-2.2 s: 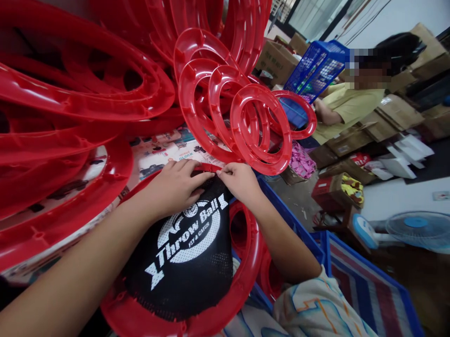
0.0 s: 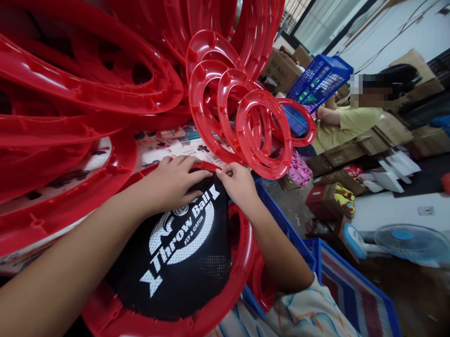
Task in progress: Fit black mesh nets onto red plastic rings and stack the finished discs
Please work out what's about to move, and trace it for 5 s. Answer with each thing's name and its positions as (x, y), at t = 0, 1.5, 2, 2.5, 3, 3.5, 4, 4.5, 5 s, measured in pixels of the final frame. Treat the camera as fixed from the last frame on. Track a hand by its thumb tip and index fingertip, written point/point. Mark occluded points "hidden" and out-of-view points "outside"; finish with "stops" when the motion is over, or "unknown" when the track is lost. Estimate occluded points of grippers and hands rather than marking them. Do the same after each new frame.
red plastic ring with pegs: (169, 255) (177, 253) (179, 252) (177, 251) (175, 249) (173, 251) (177, 251) (185, 249) (189, 245)
black mesh net with white logo: (176, 240) (180, 241) (186, 243) (185, 241) (185, 241) (184, 241) (186, 240) (188, 237) (193, 233)
left hand: (200, 188)/(210, 173) (201, 183)/(204, 167) (204, 178)/(205, 159) (200, 182)/(205, 174) (199, 179)/(205, 172) (198, 179)/(202, 169) (200, 179)/(203, 170) (198, 180)/(207, 170) (196, 180)/(197, 171)
right hand: (218, 170)/(222, 177) (218, 189)/(219, 198) (211, 187)/(215, 187) (217, 167)/(217, 175) (215, 165)/(216, 169) (215, 166)/(215, 170) (217, 166)/(222, 176) (229, 181)/(230, 191) (224, 184)/(224, 186)

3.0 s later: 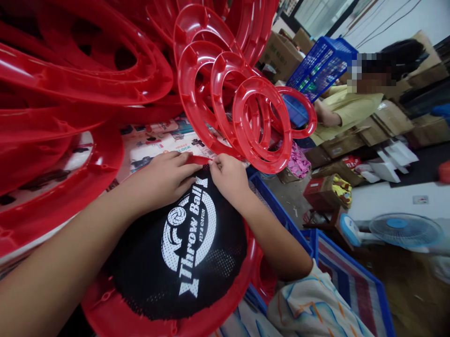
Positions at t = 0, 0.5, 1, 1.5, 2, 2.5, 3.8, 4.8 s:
red plastic ring with pegs: (172, 249) (170, 251) (173, 250) (182, 248) (187, 243) (188, 240) (188, 243) (187, 244)
black mesh net with white logo: (181, 240) (181, 239) (183, 239) (185, 236) (190, 231) (191, 230) (192, 232) (190, 234)
left hand: (195, 176)/(201, 167) (194, 176)/(198, 164) (195, 176)/(199, 165) (194, 176)/(204, 166) (191, 177)/(192, 167) (202, 181)/(205, 168) (201, 177)/(210, 168) (201, 177)/(209, 167)
right hand: (212, 160)/(212, 164) (211, 161)/(212, 166) (213, 161)/(220, 172) (226, 177)/(228, 187) (221, 180)/(222, 182) (217, 174)/(217, 176) (228, 177)/(227, 182) (237, 194)/(239, 202)

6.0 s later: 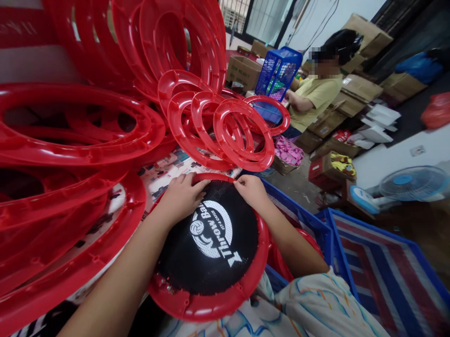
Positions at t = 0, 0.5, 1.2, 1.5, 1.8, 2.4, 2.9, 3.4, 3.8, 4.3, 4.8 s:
right hand: (236, 182)/(236, 187) (236, 183)/(235, 187) (233, 183)/(233, 187) (234, 186)/(236, 190) (233, 182)/(234, 191) (232, 181)/(233, 185) (231, 182)/(232, 187) (239, 196)/(240, 200) (242, 188)/(243, 192) stops

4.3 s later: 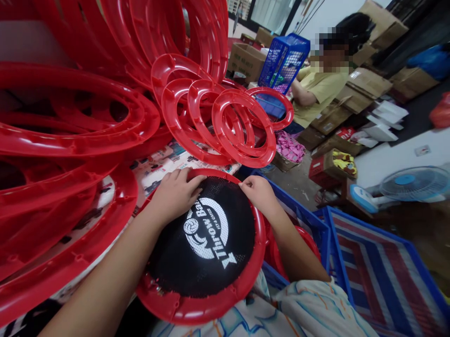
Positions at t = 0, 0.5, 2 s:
right hand: (240, 184)/(241, 190) (242, 184)/(241, 190) (253, 205)/(252, 208)

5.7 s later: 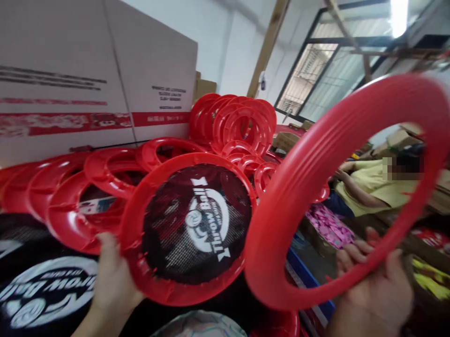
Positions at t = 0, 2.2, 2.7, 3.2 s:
red plastic ring with pegs: (190, 229) (50, 69) (88, 84) (82, 90)
black mesh net with white logo: (198, 223) (102, 68) (119, 80) hidden
red ribbed plastic ring: (352, 192) (94, 75) (106, 80) (102, 85)
left hand: (110, 227)/(154, 215) (38, 128)/(94, 125) (70, 120)/(115, 122) (79, 123)/(113, 125)
right hand: (395, 238)/(370, 232) (125, 165)/(117, 120) (135, 163)/(130, 122) (134, 165)/(127, 124)

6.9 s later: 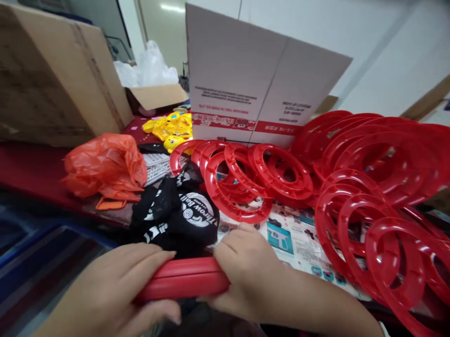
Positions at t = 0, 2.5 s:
red plastic ring with pegs: (181, 286) (165, 274)
red ribbed plastic ring: (183, 268) (166, 260)
left hand: (172, 301)/(166, 271) (107, 272)/(127, 265)
right hand: (203, 288)/(223, 270) (190, 269)/(208, 256)

